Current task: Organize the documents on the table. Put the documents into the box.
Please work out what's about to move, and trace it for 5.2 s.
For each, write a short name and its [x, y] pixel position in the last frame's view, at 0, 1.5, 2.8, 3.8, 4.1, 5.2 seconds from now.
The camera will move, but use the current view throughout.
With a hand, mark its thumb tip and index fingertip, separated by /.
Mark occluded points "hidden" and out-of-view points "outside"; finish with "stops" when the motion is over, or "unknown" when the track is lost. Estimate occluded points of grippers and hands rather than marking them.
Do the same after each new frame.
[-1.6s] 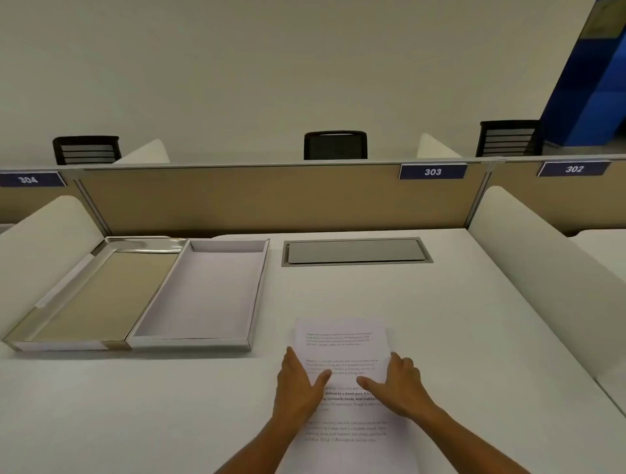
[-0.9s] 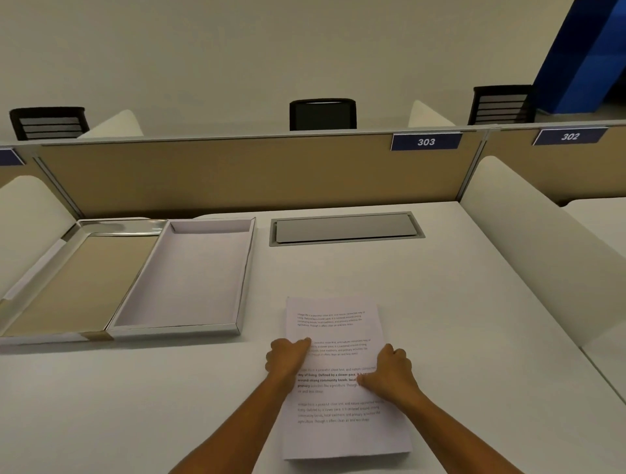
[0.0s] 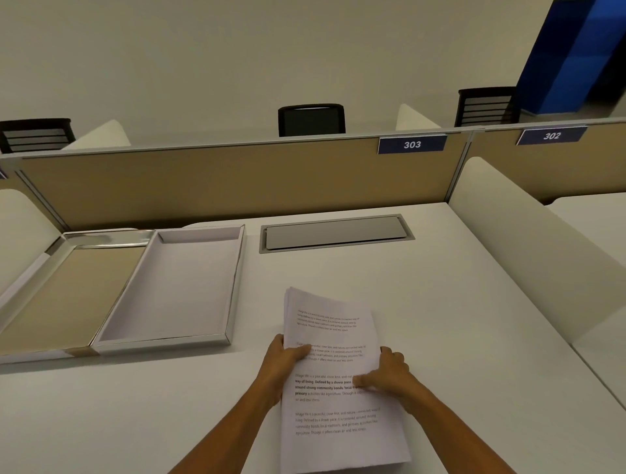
stack of printed documents: [337, 376] [327, 342] [328, 348] [203, 296] [184, 274] [185, 282]
left hand: [311, 350]/[301, 341] [292, 343]/[278, 321] [282, 372]/[274, 347] [169, 294]/[168, 299] [152, 272]/[149, 273] [157, 279]/[153, 282]
right hand: [349, 378]/[376, 354] [362, 354]/[362, 330] [369, 361]/[373, 337] [239, 280]/[241, 286] [216, 262]/[218, 267] [214, 274]/[214, 275]

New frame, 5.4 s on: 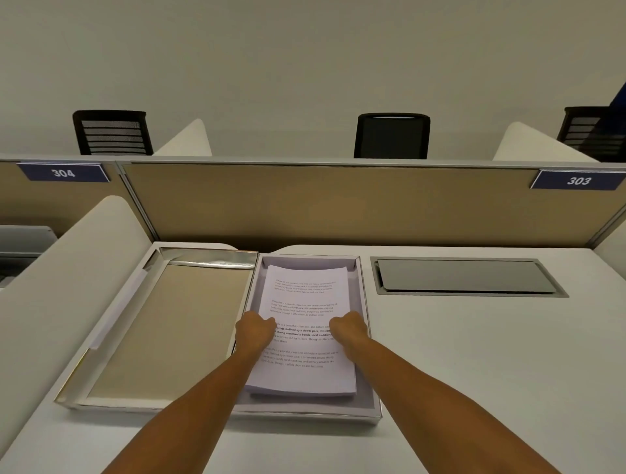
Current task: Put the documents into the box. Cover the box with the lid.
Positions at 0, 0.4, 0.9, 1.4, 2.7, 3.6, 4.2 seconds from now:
left hand: [272, 319]/[266, 323] [278, 311]/[271, 319] [279, 303]/[268, 311] [302, 353]/[283, 304] [299, 394]/[292, 332] [173, 358]/[141, 352] [150, 407]/[106, 412]
right hand: [337, 323]/[335, 324] [329, 324]/[347, 311] [330, 315]/[353, 306] [326, 297]/[336, 269] [292, 283]/[309, 271] [298, 318]/[302, 286] [299, 318]/[303, 286]

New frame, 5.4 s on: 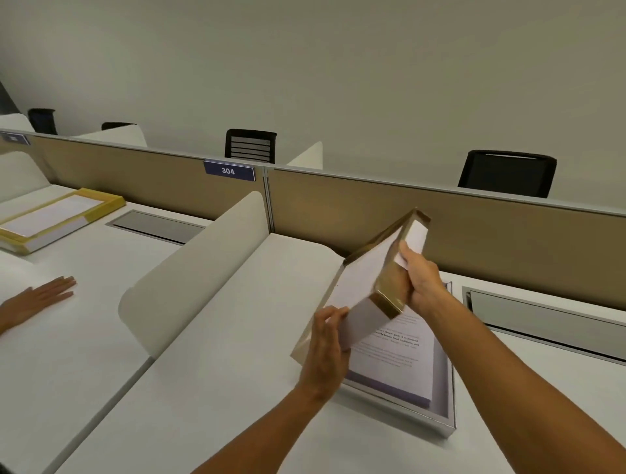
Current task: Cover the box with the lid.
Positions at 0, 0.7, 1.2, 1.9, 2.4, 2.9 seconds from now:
gold-edged box lid: [367, 283] [388, 309] [394, 333] stops
left hand: [365, 339]/[347, 309] [323, 320]/[313, 320] [329, 333]/[325, 326] [380, 326]/[365, 296] [377, 335]/[362, 303] [377, 333]/[363, 303]
right hand: [398, 243]/[392, 253] [439, 300]/[442, 311] [449, 346]/[450, 358] [395, 322]/[417, 300] [395, 330]/[417, 308] [395, 330]/[417, 308]

